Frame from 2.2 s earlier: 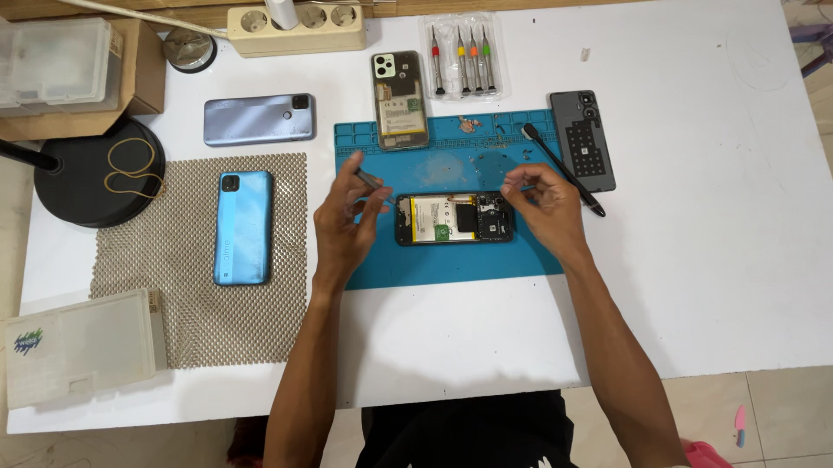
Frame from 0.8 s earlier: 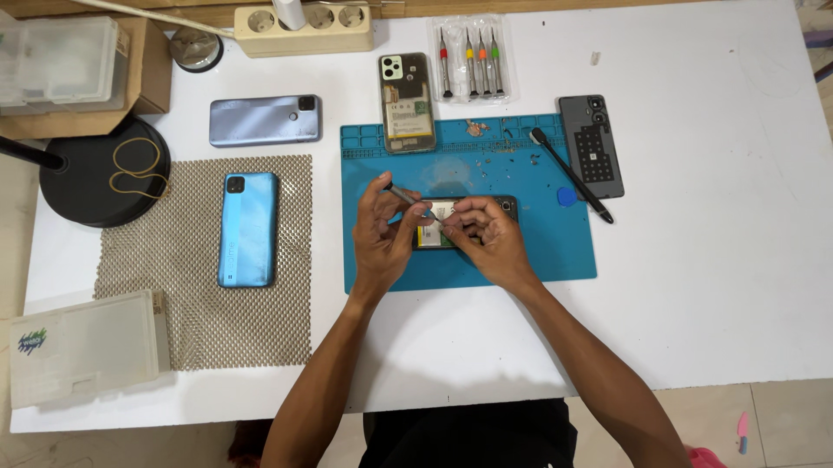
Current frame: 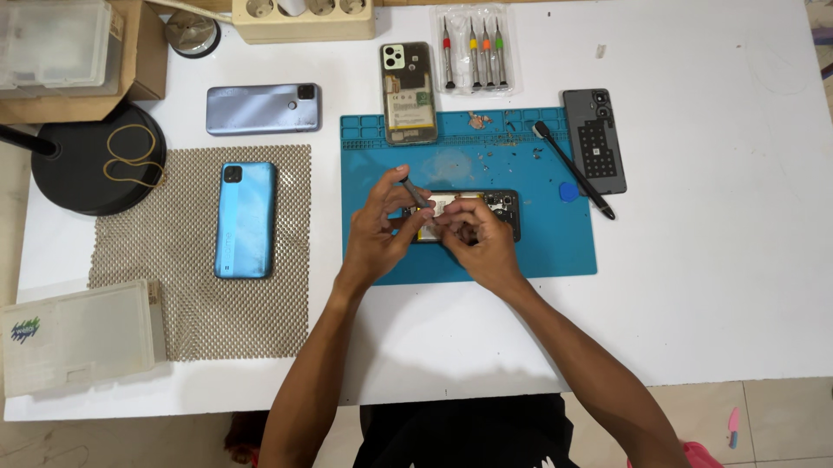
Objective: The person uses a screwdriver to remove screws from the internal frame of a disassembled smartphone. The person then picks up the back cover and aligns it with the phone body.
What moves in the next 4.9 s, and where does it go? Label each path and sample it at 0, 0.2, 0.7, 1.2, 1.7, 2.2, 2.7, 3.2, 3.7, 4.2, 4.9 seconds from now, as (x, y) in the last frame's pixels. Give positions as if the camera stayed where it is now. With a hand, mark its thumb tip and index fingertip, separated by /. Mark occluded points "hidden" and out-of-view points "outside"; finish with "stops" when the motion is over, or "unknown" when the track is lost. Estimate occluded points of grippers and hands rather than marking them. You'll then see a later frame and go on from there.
silver precision screwdriver with black cap: (418, 198) (416, 201) (417, 211) (419, 216) (421, 220) (420, 218) stops
left hand: (428, 214)/(404, 162) (423, 217)/(412, 170) (422, 230)/(420, 184) (419, 237)/(423, 199) (417, 237)/(424, 212) (417, 236)/(415, 205) (422, 233)/(418, 204) (419, 232)/(423, 204) (419, 239)/(423, 204) (421, 236)/(422, 208) (417, 233)/(417, 204)
right hand: (442, 232)/(447, 210) (435, 243)/(439, 215) (438, 247)/(433, 217) (431, 249)/(435, 209) (414, 240)/(422, 185) (410, 246)/(412, 190) (412, 249)/(416, 190) (420, 248)/(421, 185) (423, 246)/(416, 186) (427, 240)/(423, 179) (415, 250)/(413, 187)

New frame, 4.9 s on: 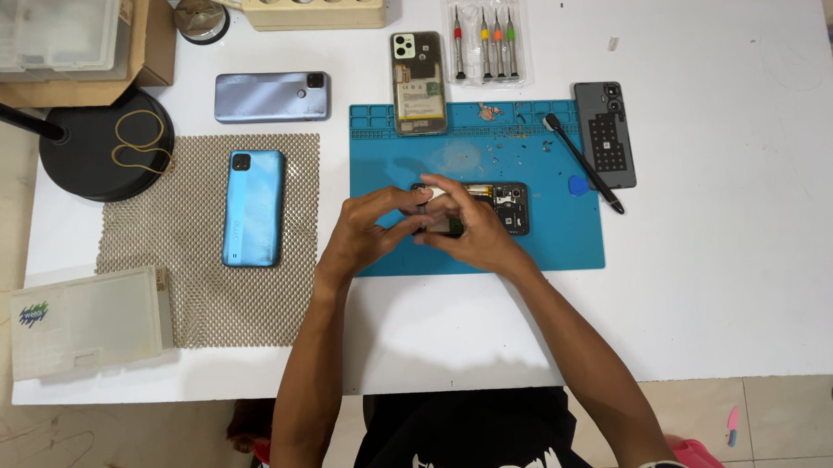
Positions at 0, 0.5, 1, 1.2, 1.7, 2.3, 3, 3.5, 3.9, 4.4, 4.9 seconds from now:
silver precision screwdriver with black cap: (422, 208) (426, 213) (428, 207) (425, 201) (397, 180) (376, 165) (396, 152) (400, 169) (398, 170) (398, 170) (389, 177)
opened smartphone with exposed battery: (470, 209) (470, 209) (470, 209) (474, 214) (468, 216) (451, 224) stops
left hand: (424, 225)/(424, 196) (428, 228)/(432, 201) (432, 230)/(432, 193) (428, 225)/(430, 176) (402, 188)/(376, 138) (380, 174)/(354, 136) (392, 168)/(379, 128) (391, 177)/(390, 156) (393, 179)/(391, 158) (408, 187)/(402, 160) (440, 264)/(439, 194)
right hand: (421, 243)/(421, 179) (423, 234)/(423, 192) (438, 235)/(442, 186) (491, 234)/(507, 167) (504, 257)/(508, 180) (563, 184)/(567, 164) (539, 203)/(543, 200) (551, 172)/(554, 180) (525, 142)/(530, 137) (556, 126)/(553, 120) (584, 155)/(589, 153)

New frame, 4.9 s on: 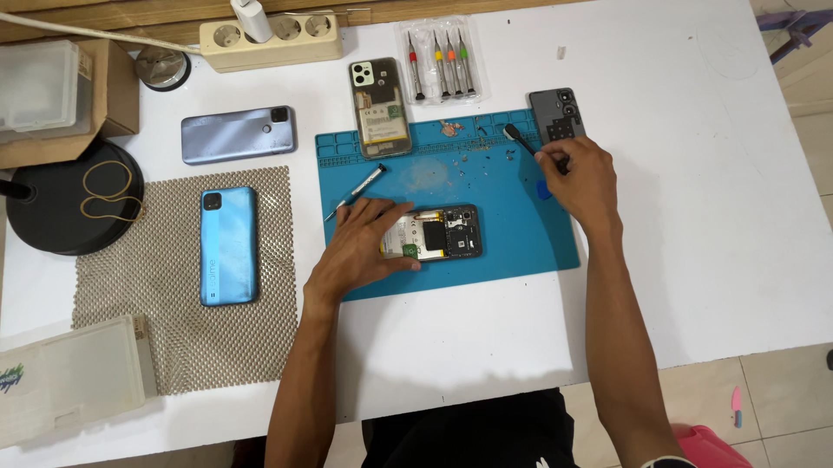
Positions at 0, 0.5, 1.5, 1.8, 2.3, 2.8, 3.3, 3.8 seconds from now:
opened smartphone with exposed battery: (423, 234) (419, 233) (400, 189) (400, 189) (398, 186) (395, 196) (403, 195) (419, 196)
dark phone back cover: (561, 133) (563, 138) (552, 128) (551, 131) (507, 120) (417, 191) (438, 181) (423, 192)
black cleaning brush: (544, 162) (544, 162) (537, 168) (526, 185) (528, 189) stops
left hand: (415, 276)/(407, 208) (417, 267)/(398, 218) (411, 214)/(397, 173) (412, 212)/(397, 171) (398, 210)/(382, 172) (380, 197)/(408, 178) (382, 197)/(414, 178) (401, 211)/(410, 182)
right hand: (541, 158)/(545, 155) (547, 163)/(584, 146) (546, 155)/(563, 136) (545, 154)/(547, 149) (533, 145)/(547, 114) (444, 206)/(445, 182) (466, 194)/(464, 173) (451, 204)/(450, 184)

